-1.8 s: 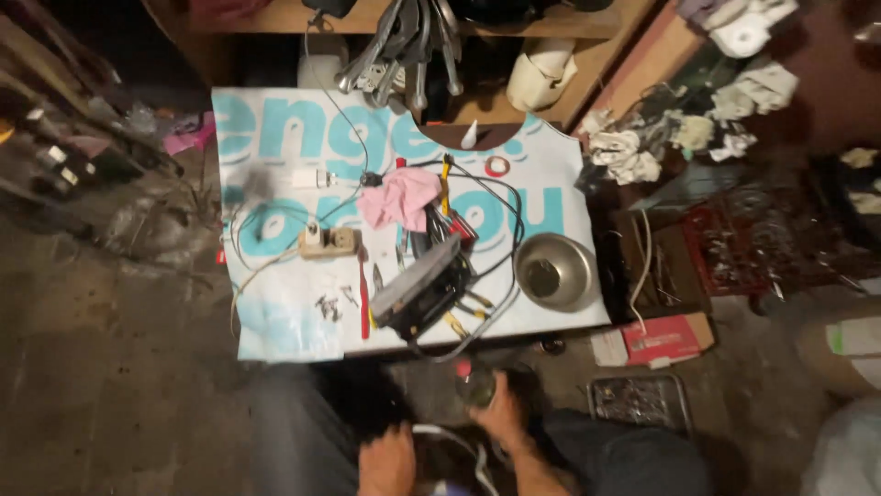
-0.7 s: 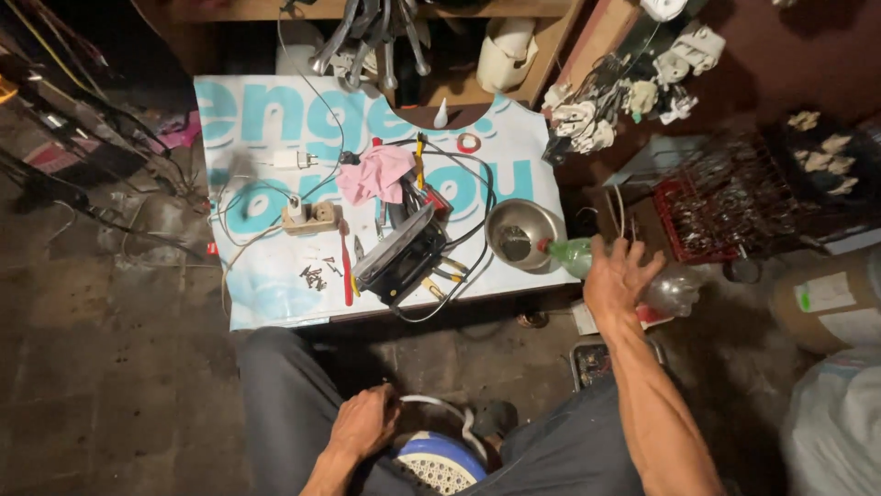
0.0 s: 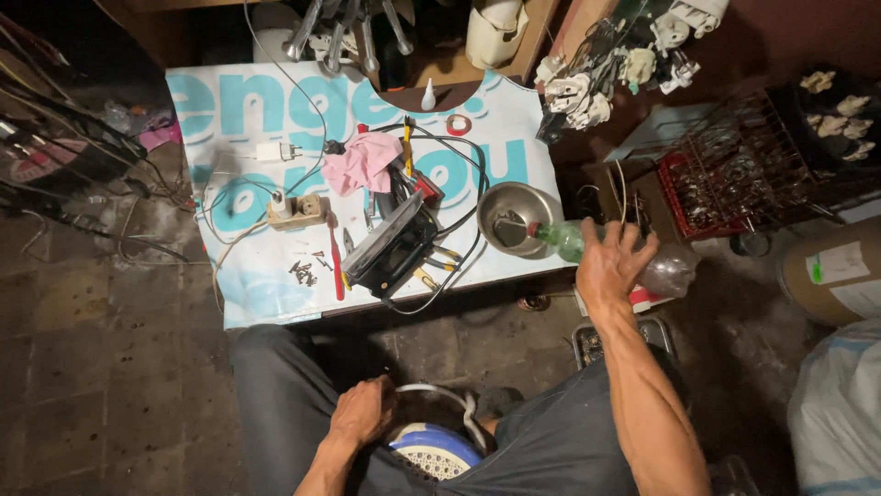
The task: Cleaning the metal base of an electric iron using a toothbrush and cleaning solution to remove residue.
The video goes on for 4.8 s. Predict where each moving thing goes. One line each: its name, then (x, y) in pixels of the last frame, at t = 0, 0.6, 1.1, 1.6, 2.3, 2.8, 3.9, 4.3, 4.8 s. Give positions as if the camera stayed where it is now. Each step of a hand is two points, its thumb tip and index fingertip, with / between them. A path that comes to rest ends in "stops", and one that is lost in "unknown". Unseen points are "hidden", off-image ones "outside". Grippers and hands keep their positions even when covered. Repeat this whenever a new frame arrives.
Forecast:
clear plastic bottle with red cap: (615, 255) (608, 252) (605, 248) (605, 250) (601, 254) (582, 217) (522, 102) stops
red toothbrush: (336, 260) (336, 260) (336, 260) (336, 260) (336, 260) (336, 260) (335, 257) (309, 272) (529, 248)
left hand: (392, 399)/(386, 399) (390, 407)/(385, 397) (389, 406)/(385, 398) (389, 410)/(387, 395) (385, 406)/(384, 400) (390, 406)/(387, 395) (340, 287)/(332, 290) (326, 294)/(320, 297) (441, 320)/(428, 309)
right hand: (600, 258)/(588, 227) (599, 254)/(583, 223) (595, 255)/(581, 224) (596, 259)/(581, 222) (581, 269)/(582, 220) (564, 247)/(611, 207) (513, 148)/(551, 130) (489, 258)/(496, 241) (514, 249)/(515, 248)

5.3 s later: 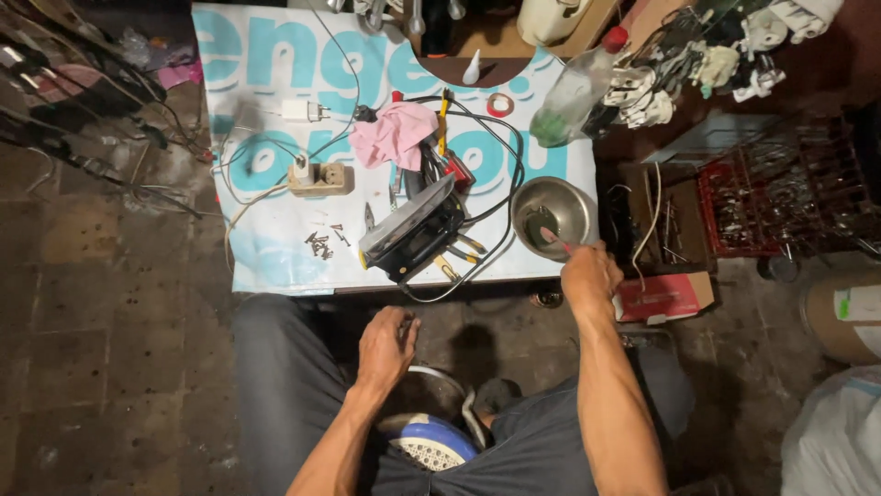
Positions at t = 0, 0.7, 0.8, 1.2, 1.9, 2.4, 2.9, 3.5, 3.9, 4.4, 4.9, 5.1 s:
red toothbrush: (567, 248) (573, 243) (574, 244) (574, 244) (563, 249) (496, 298) (573, 246) (468, 312) (440, 300) (434, 301) (427, 333) (432, 335)
black electric iron with metal base: (414, 231) (409, 229) (409, 226) (385, 227) (392, 273) (399, 267) (404, 265) (395, 266) (409, 274) (402, 284) (395, 292) (401, 304)
left hand: (417, 323)/(412, 320) (426, 255)/(421, 243) (426, 253)/(418, 240) (380, 239)/(384, 234) (373, 263)/(380, 258) (384, 260)/(388, 266) (373, 264)/(383, 263) (367, 258)/(375, 256) (382, 266)/(383, 253) (377, 274)/(380, 260) (382, 278)/(390, 273) (389, 285)/(397, 282)
right hand: (581, 257)/(580, 261) (583, 266)/(578, 248) (586, 266)/(578, 247) (580, 259)/(577, 241) (570, 268)/(572, 254) (507, 312)/(504, 297) (576, 261)/(581, 246) (484, 337)/(480, 308) (457, 335)/(450, 306) (450, 336)/(441, 303) (440, 363)/(433, 337) (444, 366)/(437, 342)

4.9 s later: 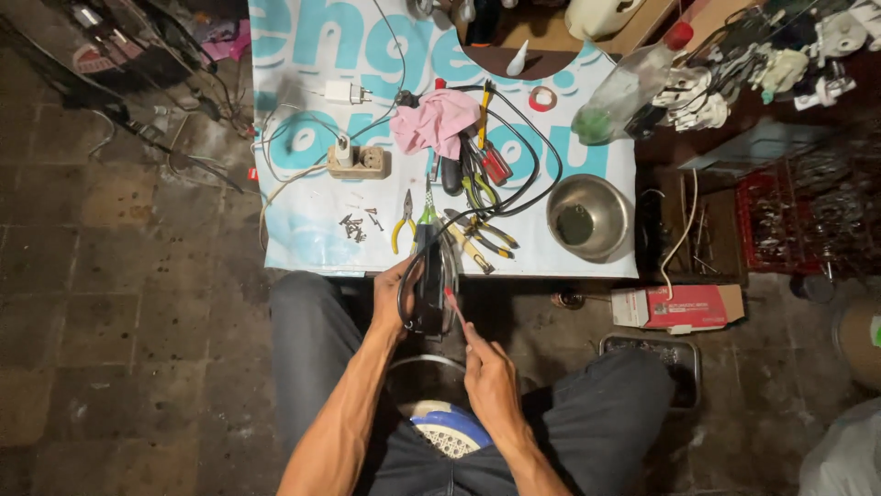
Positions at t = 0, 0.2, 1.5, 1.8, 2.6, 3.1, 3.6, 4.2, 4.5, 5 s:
red toothbrush: (463, 321) (467, 324) (465, 252) (460, 238) (450, 348) (456, 316) (459, 310) (457, 309) (459, 304) (453, 331)
black electric iron with metal base: (434, 278) (439, 291) (440, 261) stops
left hand: (421, 263)/(429, 259) (428, 270)/(435, 269) (440, 246)/(441, 255) (439, 247)/(440, 258) (439, 249)/(434, 245) (437, 248)/(436, 253) (439, 246)/(436, 254) stops
right hand: (473, 352)/(468, 326) (478, 356)/(471, 331) (464, 273)/(458, 255) (461, 257)/(457, 244) (451, 357)/(446, 341) (453, 334)/(447, 318) (453, 335)/(448, 323) (453, 325)/(448, 317) (456, 321)/(451, 310) (451, 339)/(448, 325)

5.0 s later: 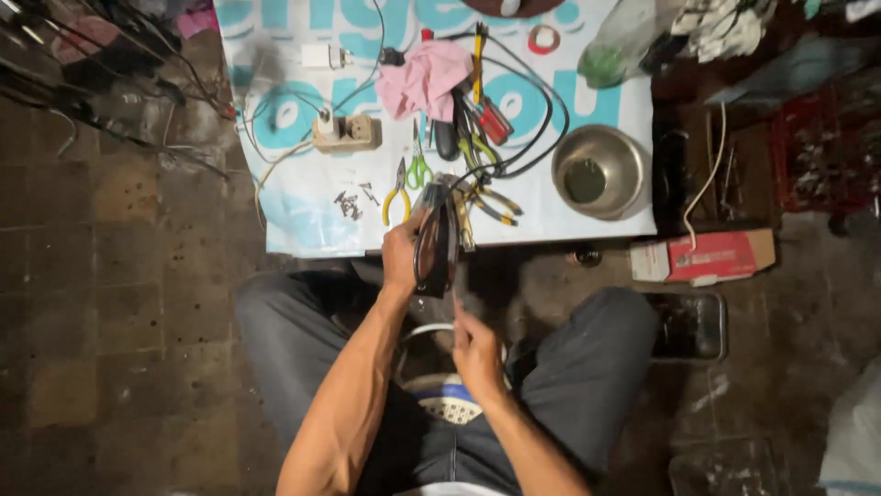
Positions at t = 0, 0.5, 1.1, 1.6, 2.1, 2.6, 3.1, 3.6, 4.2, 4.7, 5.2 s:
red toothbrush: (457, 306) (470, 280) (471, 267) (472, 255) (461, 285) (470, 238) (460, 223) (465, 279) (463, 282) (461, 242) (462, 272)
right hand: (455, 314)/(451, 300) (476, 290)/(467, 282) (487, 282)/(475, 274) (487, 257)/(478, 254) (465, 292)/(462, 276) (480, 254)/(470, 243) (469, 229)/(455, 222) (465, 285)/(458, 274) (464, 288)/(459, 272) (462, 260)/(457, 248) (472, 289)/(461, 277)

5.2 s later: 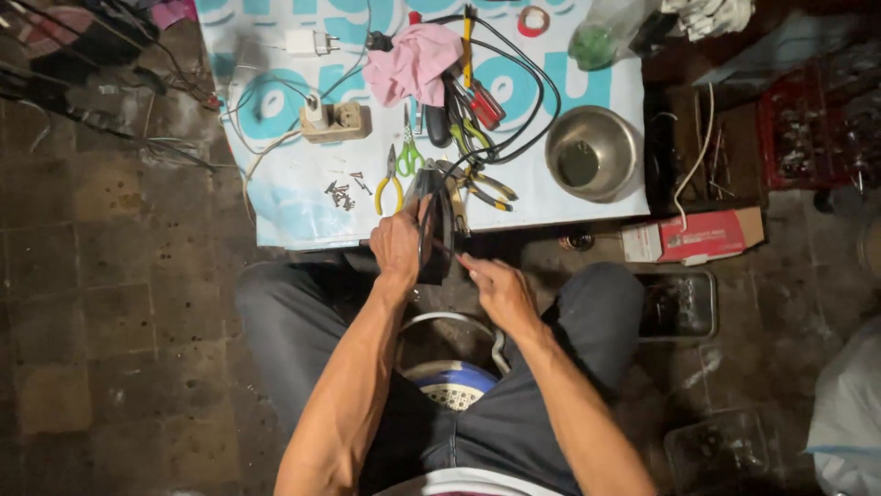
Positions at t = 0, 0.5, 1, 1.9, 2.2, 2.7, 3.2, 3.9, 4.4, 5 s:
red toothbrush: (461, 258) (475, 261) (469, 257) (485, 213) (456, 208) (495, 212) (381, 186) (377, 216) (387, 230) (386, 224)
black electric iron with metal base: (432, 225) (436, 224) (433, 226) (426, 217) (421, 215) (410, 220) (395, 227) (384, 226) (381, 235) (382, 235)
left hand: (430, 200)/(425, 221) (431, 197)/(424, 221) (431, 197)/(424, 217) (423, 200)/(420, 205) (421, 201)/(419, 208) (396, 224)/(409, 232) (420, 275)/(404, 256) (400, 267)/(398, 253) (410, 264)/(399, 250) (410, 263)/(398, 255)
right hand: (471, 275)/(461, 263) (486, 264)/(472, 259) (484, 267)/(473, 259) (488, 221)/(478, 211) (464, 217)/(453, 207) (512, 213)/(497, 202) (406, 145)/(402, 167) (356, 202)/(363, 199) (356, 228)/(364, 225) (347, 220)/(358, 213)

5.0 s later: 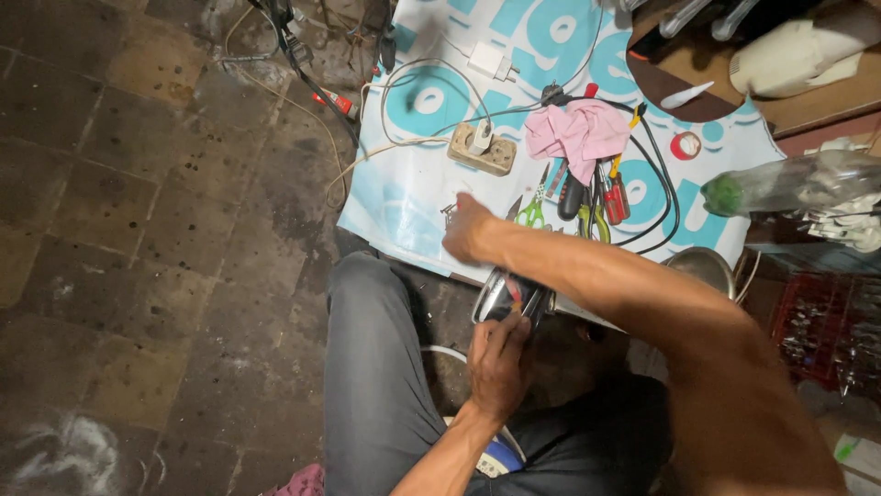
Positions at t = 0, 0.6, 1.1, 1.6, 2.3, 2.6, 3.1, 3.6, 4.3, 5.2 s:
red toothbrush: (505, 277) (505, 278) (505, 255) (519, 239) (554, 233) (590, 302) (566, 280) (579, 324) (623, 390) (619, 370)
black electric iron with metal base: (512, 293) (513, 290) (519, 281) (523, 279) (523, 279) (525, 279) (526, 278) (536, 280) (563, 325) (621, 339)
left hand: (530, 334)/(524, 322) (526, 334)/(525, 316) (517, 330)/(524, 321) (519, 333)/(524, 319) (523, 331)/(525, 321) (526, 331)/(520, 330) (526, 328)/(521, 329) (557, 359)/(538, 311) (564, 316)/(555, 309) (594, 297)/(589, 344)
right hand: (469, 254)/(480, 252) (472, 258)/(482, 252) (497, 230)/(499, 233) (528, 207)/(523, 216) (583, 230)/(583, 235) (612, 323)/(608, 305) (585, 290)/(578, 280) (596, 346)/(592, 328) (622, 419)/(619, 401) (622, 411)/(622, 375)

